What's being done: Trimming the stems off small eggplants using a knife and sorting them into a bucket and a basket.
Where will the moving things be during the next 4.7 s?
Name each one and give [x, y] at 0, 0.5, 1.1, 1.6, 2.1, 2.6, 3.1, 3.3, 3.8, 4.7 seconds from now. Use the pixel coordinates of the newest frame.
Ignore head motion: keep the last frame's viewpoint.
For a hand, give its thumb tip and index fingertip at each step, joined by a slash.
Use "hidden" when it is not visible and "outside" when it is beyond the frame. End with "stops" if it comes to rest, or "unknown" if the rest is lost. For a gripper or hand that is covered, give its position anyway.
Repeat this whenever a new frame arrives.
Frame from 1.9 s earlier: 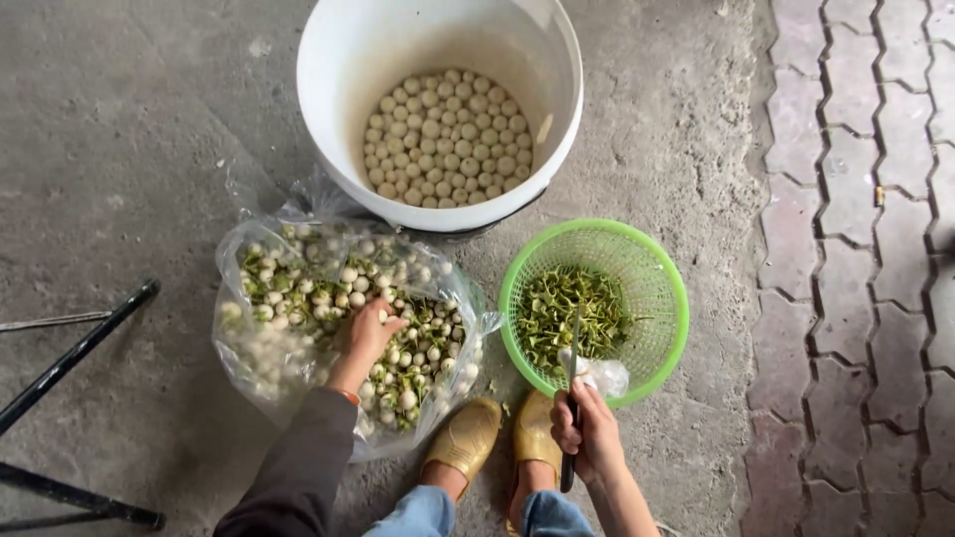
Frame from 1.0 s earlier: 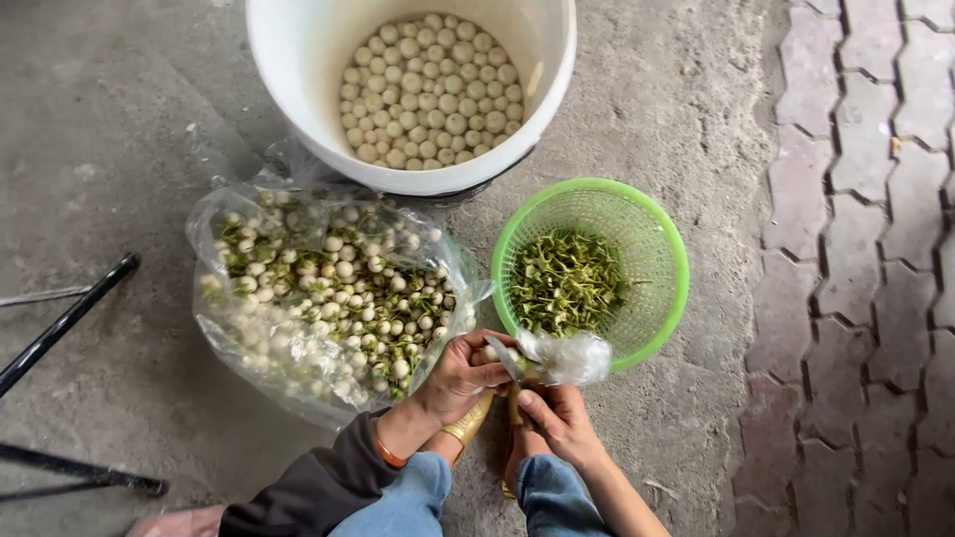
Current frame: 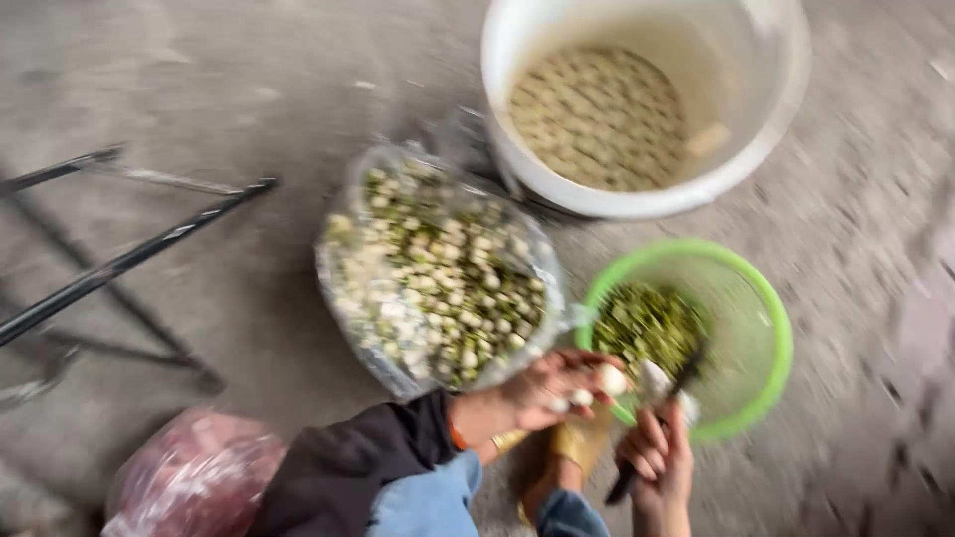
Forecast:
black-handled knife: [660, 418] [643, 427] [657, 424] [591, 404] [593, 414] [604, 426] [655, 420] [646, 414] [580, 415] [645, 424]
handful of small white eggplants: [594, 386] [605, 295] hidden hidden hidden hidden hidden hidden hidden hidden
small white eggplant: hidden hidden hidden [593, 363] [607, 400] [602, 402] hidden hidden hidden hidden
small white eggplant: hidden hidden hidden hidden hidden hidden hidden hidden [573, 369] [584, 397]
left hand: [600, 379]/[616, 366] [602, 300]/[616, 277] [492, 298]/[490, 279] [583, 368]/[589, 350] [607, 413]/[612, 393] [596, 397]/[605, 386] [478, 272]/[477, 259] [484, 271]/[478, 262] [564, 383]/[580, 361] [575, 398]/[593, 381]
right hand: [673, 406]/[665, 437] [645, 422]/[634, 415] [662, 414]/[652, 381] [599, 424]/[606, 377] [603, 436]/[600, 420] [612, 432]/[594, 442] [680, 390]/[656, 439] [668, 383]/[647, 434] [582, 432]/[575, 463] [656, 410]/[645, 423]

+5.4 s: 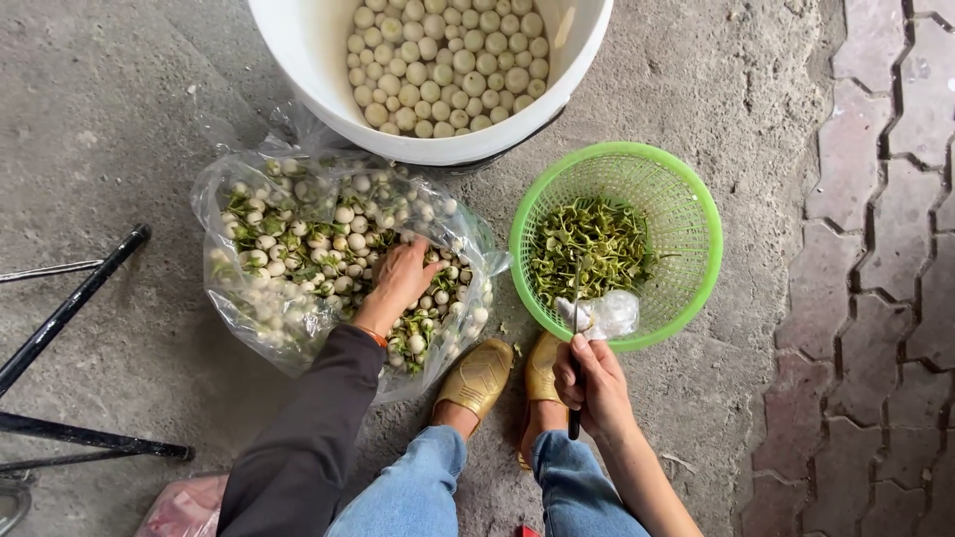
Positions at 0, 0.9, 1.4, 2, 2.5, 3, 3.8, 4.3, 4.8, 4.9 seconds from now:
black-handled knife: [575, 343] [560, 356] [520, 361] [549, 371] [525, 370] [560, 376] [586, 342] [519, 366] [514, 374] [521, 369]
handful of small white eggplants: hidden [455, 304] [514, 349] [518, 358] [516, 356] [513, 361] hidden hidden hidden hidden
handful of small white eggplants: hidden hidden hidden hidden hidden hidden hidden [475, 342] [517, 360] [513, 364]
left hand: [439, 267]/[426, 253] [465, 306]/[461, 286] [517, 357]/[523, 337] [534, 363]/[539, 356] [514, 365]/[522, 342] [531, 367]/[534, 356] [396, 232]/[384, 218] [479, 355]/[492, 345] [522, 379]/[534, 363] [530, 385]/[540, 369]
right hand: [579, 333]/[572, 369] [554, 357]/[548, 364] [535, 386]/[526, 351] [554, 382]/[539, 366] [535, 390]/[539, 393] [563, 377]/[545, 375] [596, 317]/[582, 338] [523, 377]/[528, 391] [532, 396]/[524, 372] [538, 394]/[531, 373]

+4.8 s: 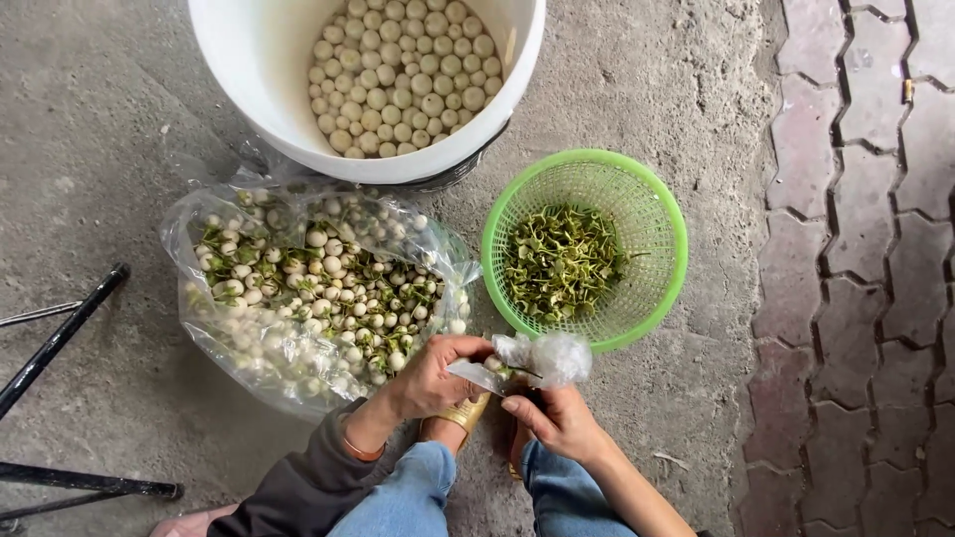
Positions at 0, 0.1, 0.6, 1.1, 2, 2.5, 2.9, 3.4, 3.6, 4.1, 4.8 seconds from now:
black-handled knife: [489, 382] [496, 376] [524, 385] [500, 378] [569, 349] [546, 347] [549, 350] [512, 361] [510, 371] [531, 366] [568, 355]
small white eggplant: hidden hidden hidden hidden hidden hidden [369, 265] [496, 322] [511, 351] [510, 343] [510, 332]
left hand: [491, 386]/[505, 369] [500, 391]/[512, 375] [502, 394]/[500, 390] [496, 393]/[509, 377] [394, 321]/[389, 301] [405, 350]/[416, 341] [379, 275]/[369, 263] [487, 339]/[496, 311] [500, 366]/[511, 334] [520, 372]/[524, 358] [504, 339]/[514, 317]
right hand: [508, 402]/[500, 379] [514, 400]/[506, 379] [533, 394]/[513, 391] [516, 398]/[512, 383] [576, 329]/[545, 305] [551, 331]/[530, 303] [553, 331]/[540, 351] [519, 385]/[523, 416] [517, 391]/[516, 404] [541, 385]/[531, 368] [574, 346]/[562, 337]

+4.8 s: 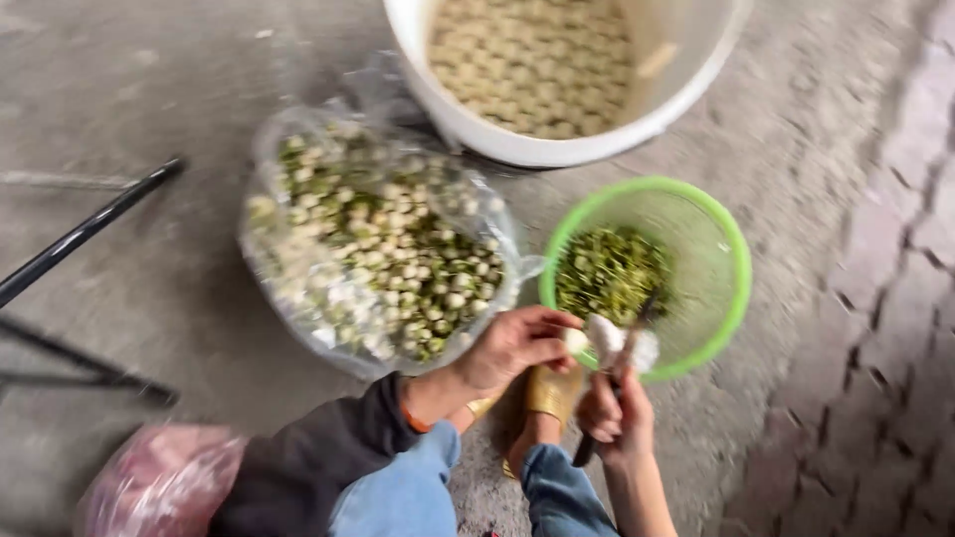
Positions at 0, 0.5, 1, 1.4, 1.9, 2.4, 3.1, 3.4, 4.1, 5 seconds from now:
black-handled knife: [615, 379] [583, 386] [604, 373] [583, 370] [557, 372] [593, 387] [617, 379] [600, 372] [535, 384] [582, 395]
small white eggplant: [573, 342] [556, 366] hidden hidden hidden hidden hidden hidden hidden hidden
small white eggplant: hidden hidden hidden [442, 259] [566, 362] [577, 366] [479, 306] hidden hidden hidden
left hand: [567, 347]/[579, 328] [546, 365]/[562, 350] [442, 306]/[440, 282] [442, 266]/[439, 249] [557, 367]/[569, 346] [568, 372]/[582, 357] [493, 281]/[503, 288] [448, 250]/[447, 236] [545, 386]/[552, 363] [551, 379]/[570, 372]
right hand: [625, 372]/[612, 359] [592, 385]/[571, 358] [610, 365]/[593, 325] [586, 365]/[578, 361] [565, 396]/[561, 414] [594, 392]/[577, 370] [631, 365]/[613, 349] [611, 363]/[590, 329] [547, 407]/[544, 416] [594, 390]/[579, 399]

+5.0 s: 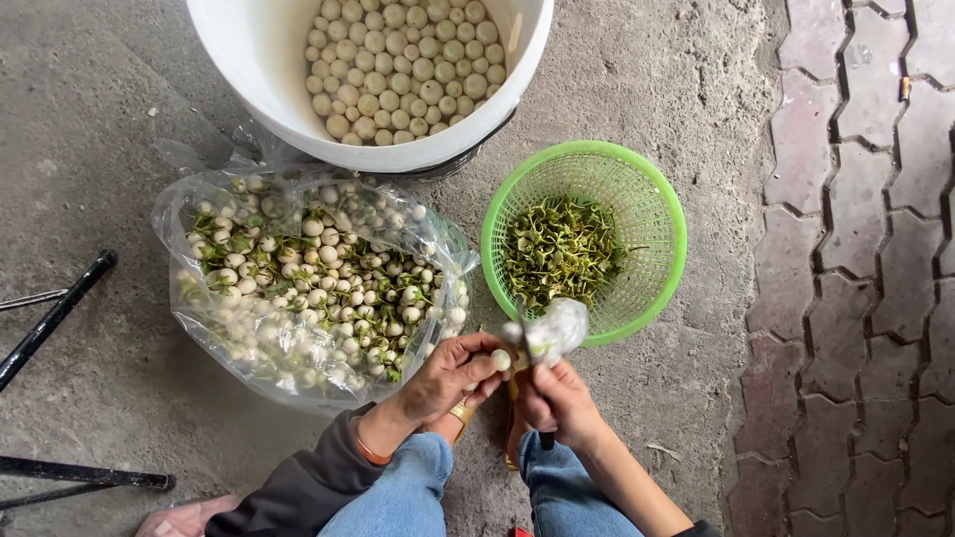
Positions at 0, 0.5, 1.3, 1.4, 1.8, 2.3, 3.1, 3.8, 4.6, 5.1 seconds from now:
black-handled knife: [533, 373] [557, 345] [481, 383] [479, 386] [516, 380] [528, 373] [548, 345] [522, 363] [494, 375] [520, 381]
handful of small white eggplants: hidden hidden [465, 359] [464, 360] [479, 370] [475, 369] [415, 293] [480, 358] stops
left hand: [491, 366]/[512, 354] [420, 308]/[412, 284] [476, 392]/[485, 353] [475, 392]/[484, 357] [487, 391]/[502, 366] [474, 376]/[495, 356] [430, 298]/[426, 287] [493, 349]/[503, 333] [487, 373]/[490, 344] [489, 363]/[499, 344]
right hand: [542, 364]/[532, 377] [564, 333]/[539, 302] [497, 407]/[499, 414] [500, 407]/[496, 393] [522, 395]/[508, 390] [540, 371]/[522, 358] [553, 336]/[529, 309] [520, 371]/[515, 385] [509, 398]/[498, 371] [528, 384]/[519, 387]

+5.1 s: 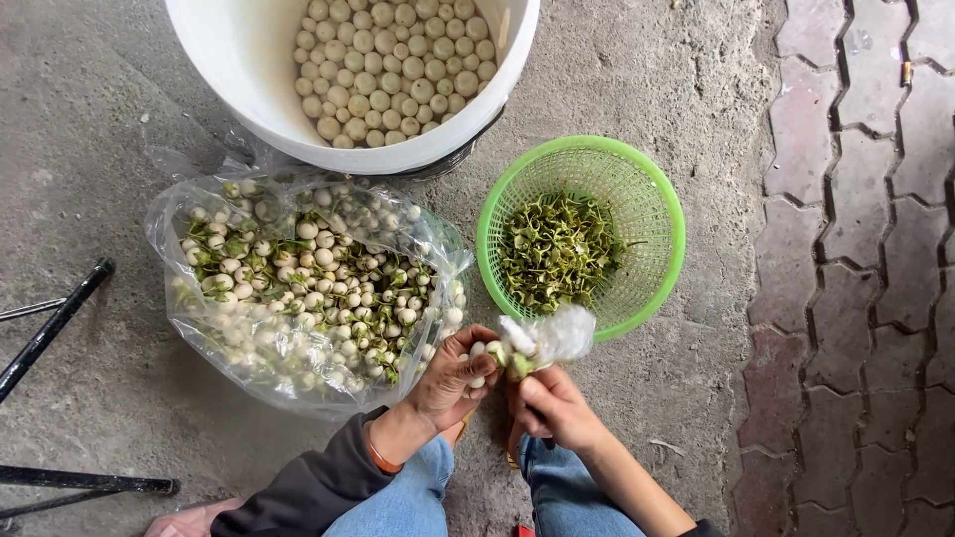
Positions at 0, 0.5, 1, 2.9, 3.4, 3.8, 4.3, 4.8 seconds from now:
black-handled knife: [519, 380] [557, 349] [577, 341] hidden [500, 367] [546, 374] [544, 364] [572, 374]
handful of small white eggplants: [482, 361] [485, 354] [313, 99] hidden hidden hidden hidden hidden
small white eggplant: hidden hidden hidden [404, 278] [500, 355] [520, 361] [511, 345] [380, 292]
left hand: [487, 363]/[497, 344] [481, 346]/[498, 336] [357, 121]/[294, 60] [418, 291]/[401, 272] [489, 365]/[493, 336] [520, 367]/[525, 352] [509, 349]/[512, 330] [409, 297]/[409, 279]
right hand: [527, 384]/[518, 387] [562, 340]/[553, 356] [586, 320]/[560, 319] [540, 344]/[537, 355] [511, 387]/[502, 356] [550, 371]/[534, 358] [545, 365]/[529, 378] [568, 334]/[553, 368]

